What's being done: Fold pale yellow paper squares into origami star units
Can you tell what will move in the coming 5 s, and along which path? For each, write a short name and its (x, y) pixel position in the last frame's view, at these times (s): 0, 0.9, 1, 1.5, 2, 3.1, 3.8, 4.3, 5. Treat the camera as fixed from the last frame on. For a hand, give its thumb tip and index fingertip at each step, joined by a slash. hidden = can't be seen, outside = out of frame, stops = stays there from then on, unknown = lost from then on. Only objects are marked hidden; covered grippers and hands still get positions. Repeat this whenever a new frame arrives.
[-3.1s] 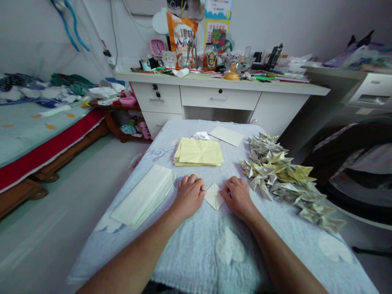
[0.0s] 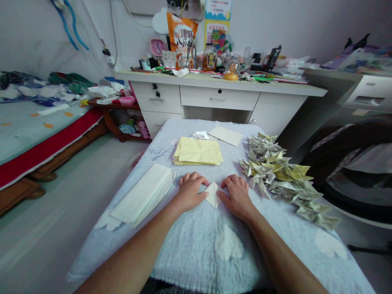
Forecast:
folded pale yellow paper: (213, 195) (219, 180) (220, 181) (212, 190) (212, 188) (211, 187) stops
left hand: (207, 194)/(208, 186) (214, 185)/(210, 181) (213, 187)/(210, 176) (206, 192)/(212, 192) (206, 194)/(207, 197) (202, 188)/(203, 192) (205, 188)/(201, 192) (201, 189)/(198, 192) (206, 186)/(207, 189)
right hand: (220, 192)/(222, 188) (217, 184)/(219, 188) (219, 184)/(220, 188) (225, 192)/(219, 190) (223, 192)/(217, 191) (219, 185)/(222, 188) (220, 185)/(219, 185) (216, 190)/(209, 189) (212, 187)/(211, 188)

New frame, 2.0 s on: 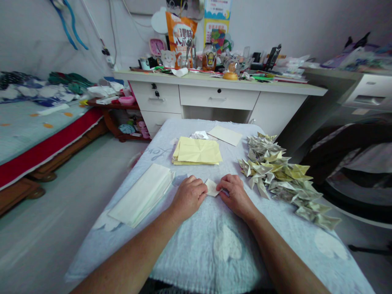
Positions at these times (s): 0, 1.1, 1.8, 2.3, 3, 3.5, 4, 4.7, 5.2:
left hand: (205, 194)/(206, 197) (201, 188)/(202, 192) (204, 188)/(200, 192) (200, 189)/(197, 192) (205, 186)/(206, 189) (207, 189)/(207, 188) (208, 189)/(207, 187) (203, 191)/(205, 184) (208, 187)/(209, 183)
right hand: (222, 192)/(216, 191) (218, 185)/(221, 188) (219, 185)/(218, 185) (214, 190)/(208, 189) (211, 187)/(210, 188) (213, 187)/(212, 185) (211, 187)/(213, 184) (223, 184)/(222, 182) (214, 187)/(215, 189)

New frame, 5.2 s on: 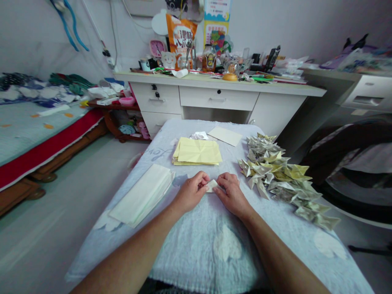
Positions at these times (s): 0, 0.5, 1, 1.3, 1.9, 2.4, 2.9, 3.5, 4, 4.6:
folded pale yellow paper: (211, 186) (209, 177) (213, 181) (213, 181) (211, 183) (207, 183) (207, 182) (209, 190) (208, 192) (206, 192)
left hand: (207, 188)/(209, 184) (205, 179)/(204, 176) (213, 191)/(212, 180) (213, 190)/(212, 181) (210, 189)/(212, 178) (208, 182)/(207, 174) (211, 184)/(210, 176) (211, 183)/(208, 185) (203, 189)/(206, 189) (202, 196)/(206, 192)
right hand: (214, 188)/(215, 189) (222, 179)/(219, 182) (213, 184)/(216, 177) (213, 185)/(215, 176) (215, 187)/(213, 177) (218, 190)/(206, 183) (213, 186)/(215, 188) (212, 186)/(216, 196) (216, 191)/(213, 188) (214, 195)/(210, 191)

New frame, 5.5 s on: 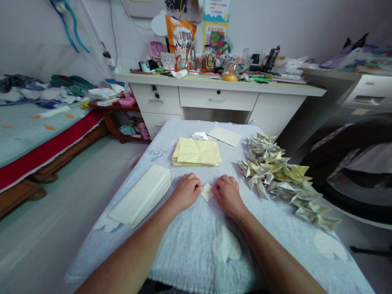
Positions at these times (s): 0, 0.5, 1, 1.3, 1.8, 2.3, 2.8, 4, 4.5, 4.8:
left hand: (200, 187)/(201, 191) (199, 188)/(199, 190) (203, 184)/(209, 186) (205, 188)/(210, 187) (204, 188)/(209, 186) (203, 189)/(209, 183) (206, 188)/(205, 184) (201, 194)/(206, 195) (205, 194)/(207, 198) (206, 192)/(206, 196)
right hand: (213, 188)/(215, 191) (213, 189)/(214, 189) (213, 189)/(213, 188) (209, 187)/(215, 184) (215, 188)/(214, 178) (211, 192)/(214, 188) (212, 188)/(215, 182) (218, 197)/(213, 194) (214, 195)/(213, 196) (213, 192)/(213, 194)

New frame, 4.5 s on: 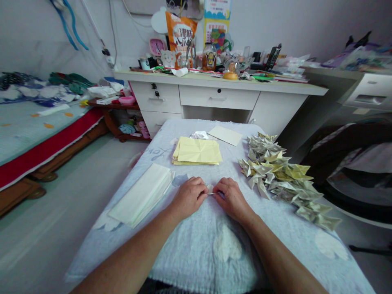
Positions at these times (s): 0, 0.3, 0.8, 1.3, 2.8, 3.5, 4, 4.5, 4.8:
left hand: (206, 194)/(207, 197) (206, 191)/(207, 196) (207, 188)/(204, 193) (206, 189)/(203, 193) (208, 189)/(213, 189) (208, 189)/(212, 189) (208, 191)/(209, 188) (204, 193)/(207, 188) (204, 192)/(208, 183)
right hand: (214, 194)/(214, 195) (213, 191)/(214, 194) (215, 189)/(216, 192) (214, 188)/(216, 191) (222, 184)/(222, 185) (220, 189)/(214, 174) (209, 189)/(215, 172) (220, 191)/(215, 169) (222, 191)/(219, 171)

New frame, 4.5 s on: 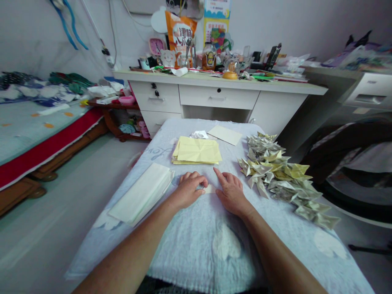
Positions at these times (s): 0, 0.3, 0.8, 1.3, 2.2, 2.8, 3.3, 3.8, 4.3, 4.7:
folded pale yellow paper: (209, 189) (210, 189) (210, 189) (212, 181) (214, 183) (213, 182) (209, 184) (209, 185) (211, 188) (211, 191)
left hand: (204, 192)/(206, 188) (203, 191)/(208, 182) (209, 192)/(209, 191) (210, 183)/(209, 178) (214, 192)/(213, 183) (214, 189)/(211, 182) (209, 183)/(209, 176) (216, 188)/(211, 184) (211, 185)/(208, 193) (212, 188)/(210, 185)
right hand: (219, 190)/(215, 169) (222, 190)/(218, 170) (214, 192)/(215, 189) (211, 187)/(210, 186) (211, 187)/(213, 189) (213, 186)/(217, 183) (215, 193)/(207, 185) (212, 187)/(213, 188) (212, 185)/(214, 191) (211, 187)/(213, 188)

